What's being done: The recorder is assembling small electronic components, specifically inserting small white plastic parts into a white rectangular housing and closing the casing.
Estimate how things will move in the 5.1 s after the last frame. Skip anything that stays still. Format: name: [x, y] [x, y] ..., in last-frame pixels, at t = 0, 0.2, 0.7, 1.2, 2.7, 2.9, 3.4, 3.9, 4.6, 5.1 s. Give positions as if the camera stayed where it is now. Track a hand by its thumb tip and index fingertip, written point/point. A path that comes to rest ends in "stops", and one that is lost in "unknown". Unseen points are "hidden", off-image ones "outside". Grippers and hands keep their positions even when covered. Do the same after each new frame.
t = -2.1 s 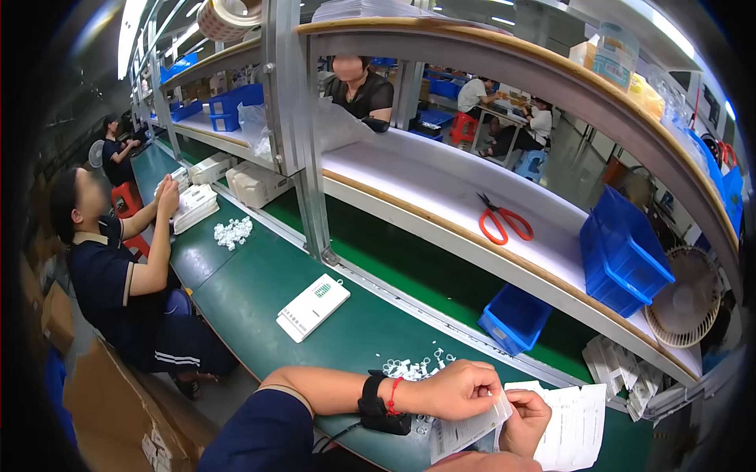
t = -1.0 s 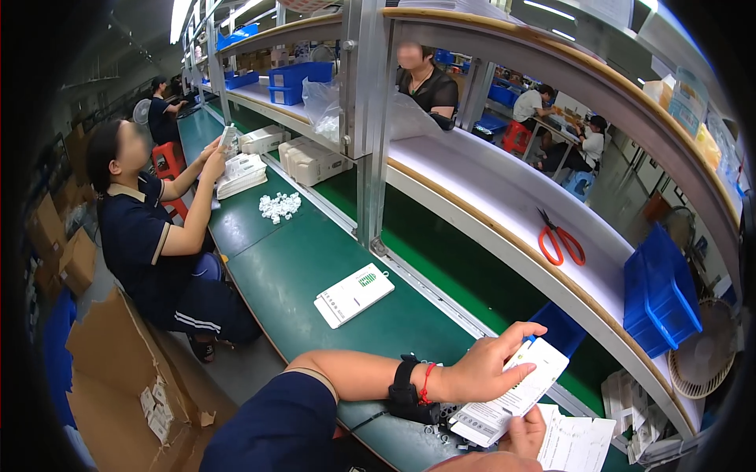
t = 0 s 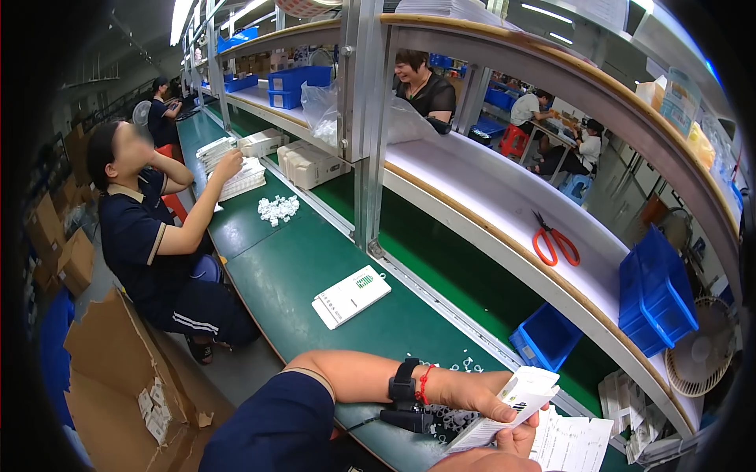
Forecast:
white battery packaging box: [506, 411] [499, 413] [533, 405] [530, 407] [526, 393] [524, 391] [521, 390] [521, 388] [528, 391] [531, 394]
left hand: [511, 419]/[546, 408] [512, 415]/[544, 410] [534, 410]/[498, 414] [528, 414]/[497, 414] [322, 424]/[371, 457] [346, 397]/[423, 417] [348, 407]/[429, 422] [272, 397]/[368, 463] [457, 435]/[493, 416] [477, 432]/[494, 419]
right hand: [503, 428]/[503, 413] [515, 426]/[516, 412] [539, 424]/[538, 409] [529, 430]/[530, 408] [517, 410]/[514, 395] [516, 409]/[515, 393] [509, 409]/[505, 398] [512, 408]/[508, 396] [509, 411]/[514, 393] [507, 414]/[507, 400]

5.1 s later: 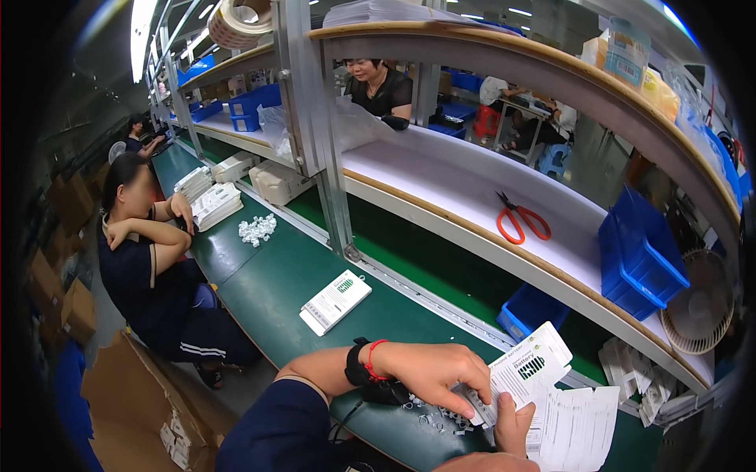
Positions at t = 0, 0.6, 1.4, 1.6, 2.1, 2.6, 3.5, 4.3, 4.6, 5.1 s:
white battery packaging box: [520, 374] [510, 376] [556, 327] [544, 301] [508, 282] [508, 282] [514, 310] [501, 278] [490, 269] [434, 241]
left hand: [466, 417]/[482, 403] [348, 315]/[347, 278] [388, 189]/[385, 185] [375, 188]/[410, 189] [524, 336]/[492, 235] [520, 325]/[495, 233] [512, 337]/[522, 274] [503, 312]/[494, 245] [491, 300]/[480, 237] [463, 272]/[410, 198]
right hand: [501, 396]/[500, 382] [496, 397]/[489, 385] [542, 355]/[535, 332] [530, 327]/[522, 310] [483, 330]/[487, 337] [534, 333]/[529, 310] [540, 324]/[545, 289] [589, 308]/[604, 306] [576, 303]/[596, 315] [524, 289]/[564, 273]

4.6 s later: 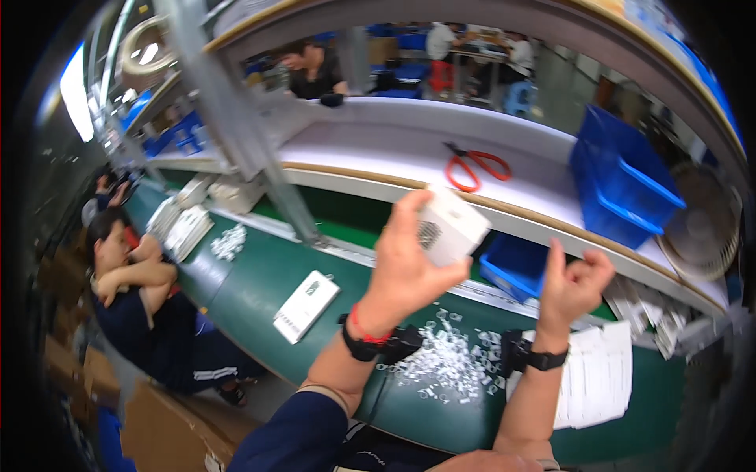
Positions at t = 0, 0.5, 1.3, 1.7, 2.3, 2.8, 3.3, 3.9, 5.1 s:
white battery packaging box: [449, 227] [341, 219] [108, 267] [153, 250] [301, 294] [509, 319] [461, 300] [519, 310] [311, 296]
left hand: [459, 259]/[429, 195] [412, 238]/[331, 177] [263, 269]/[178, 245] [278, 281]/[179, 252] [423, 311]/[337, 218] [504, 341]/[506, 268] [490, 328]/[529, 281] [488, 334]/[519, 258] [325, 306]/[295, 270]
right hand: [559, 243]/[584, 253] [495, 239]/[537, 213] [420, 134]/[443, 108] [415, 137]/[442, 107] [475, 318]/[490, 267] [528, 331]/[525, 277] [509, 319]/[516, 302] [563, 302]/[563, 298] [557, 300]/[584, 250]

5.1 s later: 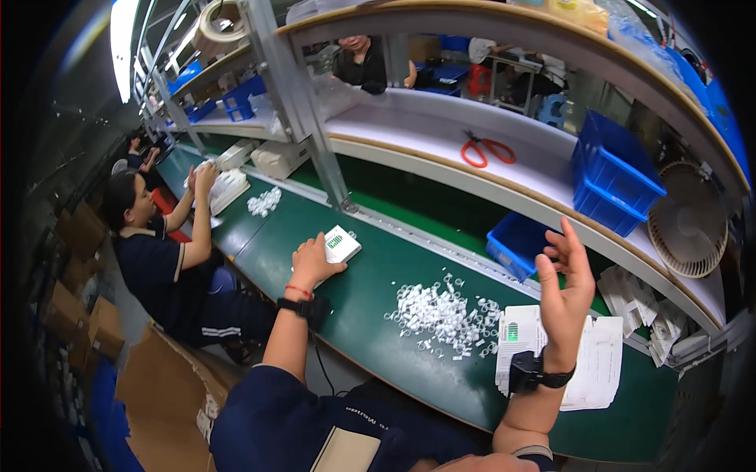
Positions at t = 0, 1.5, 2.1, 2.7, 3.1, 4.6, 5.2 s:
white battery packaging box: [519, 342] [541, 329] [473, 273] [476, 268] [473, 269] [467, 282] [457, 297]
small white plastic hook: hidden [456, 252] [472, 264] [480, 257] [473, 241] hidden hidden
left hand: [344, 266]/[322, 231] [455, 257]/[458, 254] [470, 267]/[475, 246] [475, 262]/[474, 256] [469, 243]/[470, 241] [479, 252]/[480, 252] [498, 287]/[489, 257]
right hand: [540, 260]/[566, 220] [549, 329]/[566, 302] [482, 274]/[483, 263] [490, 265]/[492, 249] [483, 269]/[483, 251] [487, 282]/[489, 242] [500, 289]/[516, 291]

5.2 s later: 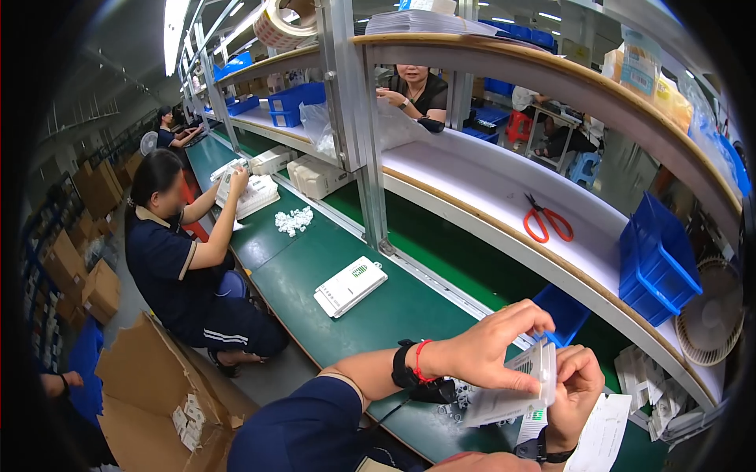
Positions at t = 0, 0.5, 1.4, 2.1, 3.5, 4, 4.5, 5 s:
white battery packaging box: [514, 387] [516, 341] [498, 354] [547, 347] [541, 321] [537, 317] [521, 328] [549, 331]
left hand: [547, 375]/[543, 341] [526, 317]/[515, 316] [482, 387]/[566, 327] [538, 367]/[540, 358] [532, 356]/[551, 283] [522, 349]/[549, 287] [525, 361]/[563, 299] [523, 360]/[554, 295]
right hand: [543, 373]/[559, 377] [564, 348]/[551, 330] [515, 372]/[513, 350] [572, 359]/[551, 355] [557, 346]/[545, 333] [551, 342]/[559, 310] [563, 336]/[568, 333] [581, 341]/[581, 337]

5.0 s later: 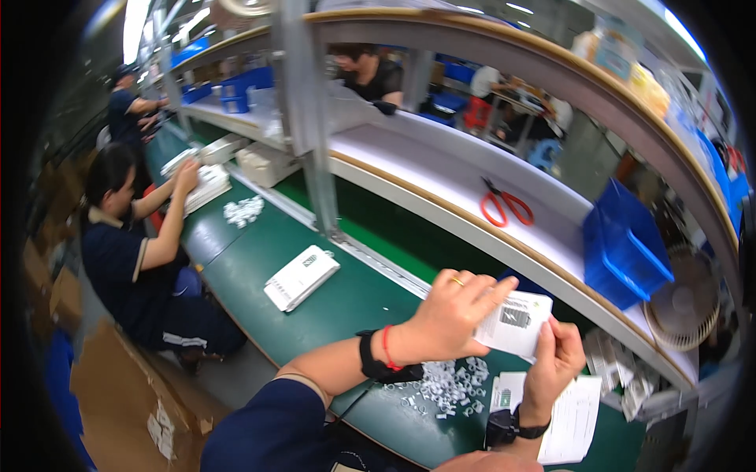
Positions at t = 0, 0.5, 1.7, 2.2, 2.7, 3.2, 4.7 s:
white battery packaging box: [508, 321] [496, 304] [301, 265] [294, 269] stops
white battery packaging box: [507, 404] [507, 404] [507, 404] [508, 407] [513, 405] [541, 369] [480, 351]
small white plastic hook: hidden hidden hidden hidden [441, 320] [492, 319] [480, 306]
left hand: [483, 348]/[511, 281] [480, 330]/[488, 266] [310, 291]/[289, 251] [362, 293]/[357, 253] [432, 321]/[440, 321] [478, 324]/[485, 314] [475, 309]/[473, 309]
right hand: [543, 328]/[543, 323] [498, 322]/[527, 291] [549, 369]/[546, 369] [504, 399]/[534, 377] [505, 403]/[535, 374] [561, 358]/[582, 331] [486, 336]/[492, 307]

